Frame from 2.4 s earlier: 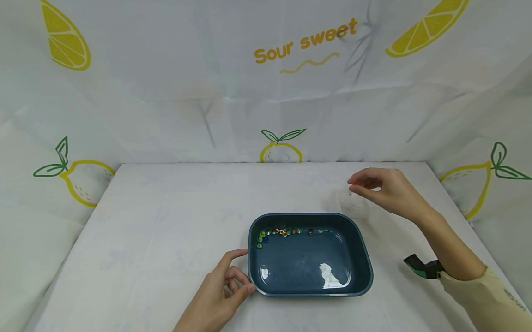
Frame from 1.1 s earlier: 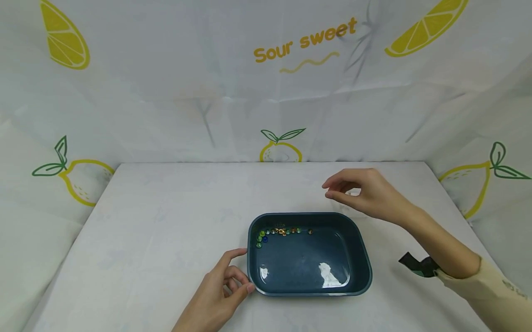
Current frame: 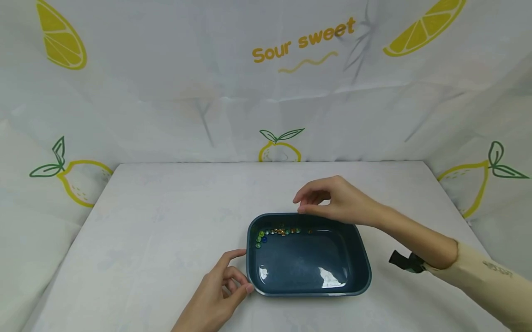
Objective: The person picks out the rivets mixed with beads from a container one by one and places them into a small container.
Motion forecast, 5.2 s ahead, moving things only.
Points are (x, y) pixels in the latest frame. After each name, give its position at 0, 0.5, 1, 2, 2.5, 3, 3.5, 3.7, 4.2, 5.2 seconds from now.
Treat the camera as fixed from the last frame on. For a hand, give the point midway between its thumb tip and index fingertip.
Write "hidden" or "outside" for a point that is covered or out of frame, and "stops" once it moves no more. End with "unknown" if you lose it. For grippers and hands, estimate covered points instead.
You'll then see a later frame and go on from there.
small gold metal rivet: (282, 233) (282, 233) (282, 233) hidden hidden (282, 235) (284, 236) (286, 237) (290, 238) (294, 240)
right hand: (305, 210) (297, 216) (293, 225) (289, 238) (289, 241) (290, 242) (292, 242) (293, 244) (295, 244) (299, 245)

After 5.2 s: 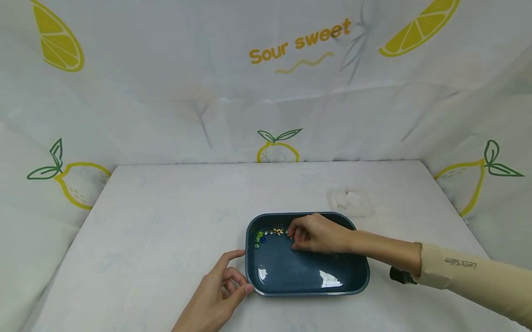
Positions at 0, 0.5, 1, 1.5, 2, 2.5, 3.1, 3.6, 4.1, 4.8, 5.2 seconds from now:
small gold metal rivet: (293, 240) hidden hidden hidden hidden hidden hidden (314, 203) (326, 198) hidden hidden
right hand: (297, 244) (299, 248) (301, 247) (301, 245) (301, 241) (305, 234) (315, 218) (323, 208) (336, 202) (355, 190) (358, 188)

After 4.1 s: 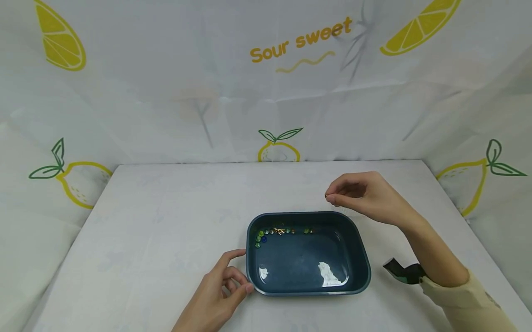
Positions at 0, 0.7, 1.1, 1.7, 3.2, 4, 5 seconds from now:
right hand: (337, 201) (356, 189) stops

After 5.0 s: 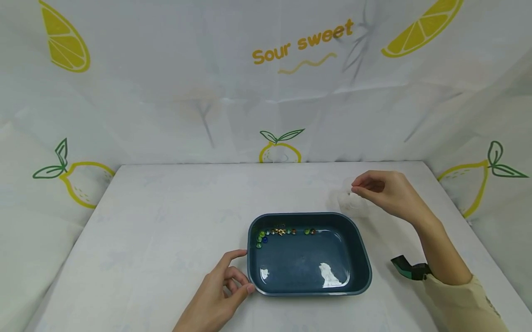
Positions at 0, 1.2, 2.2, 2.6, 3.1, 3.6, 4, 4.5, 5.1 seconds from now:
right hand: (361, 191) (336, 196) (303, 215) (294, 224) (286, 231) (282, 238) (283, 240) stops

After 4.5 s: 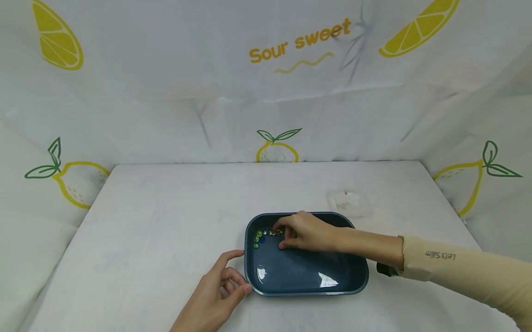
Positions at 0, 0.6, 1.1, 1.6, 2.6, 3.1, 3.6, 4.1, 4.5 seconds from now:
small gold metal rivet: (274, 233) (272, 238) (268, 246) (264, 252) (264, 256) (265, 259) (271, 261) (276, 263) (276, 255)
right hand: (282, 240) (279, 243) (276, 249) (274, 256) (271, 258) (273, 262) (278, 267) (282, 265) (282, 256)

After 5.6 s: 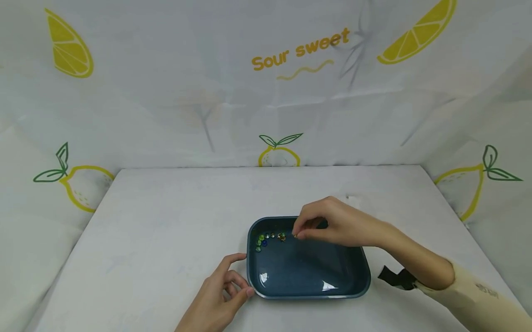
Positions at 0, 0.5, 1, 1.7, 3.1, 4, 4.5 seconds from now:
small gold metal rivet: (295, 237) (304, 225) (317, 218) hidden hidden hidden hidden
right hand: (303, 241) (312, 229) (327, 220) (352, 196) (364, 195) (360, 201) (360, 199)

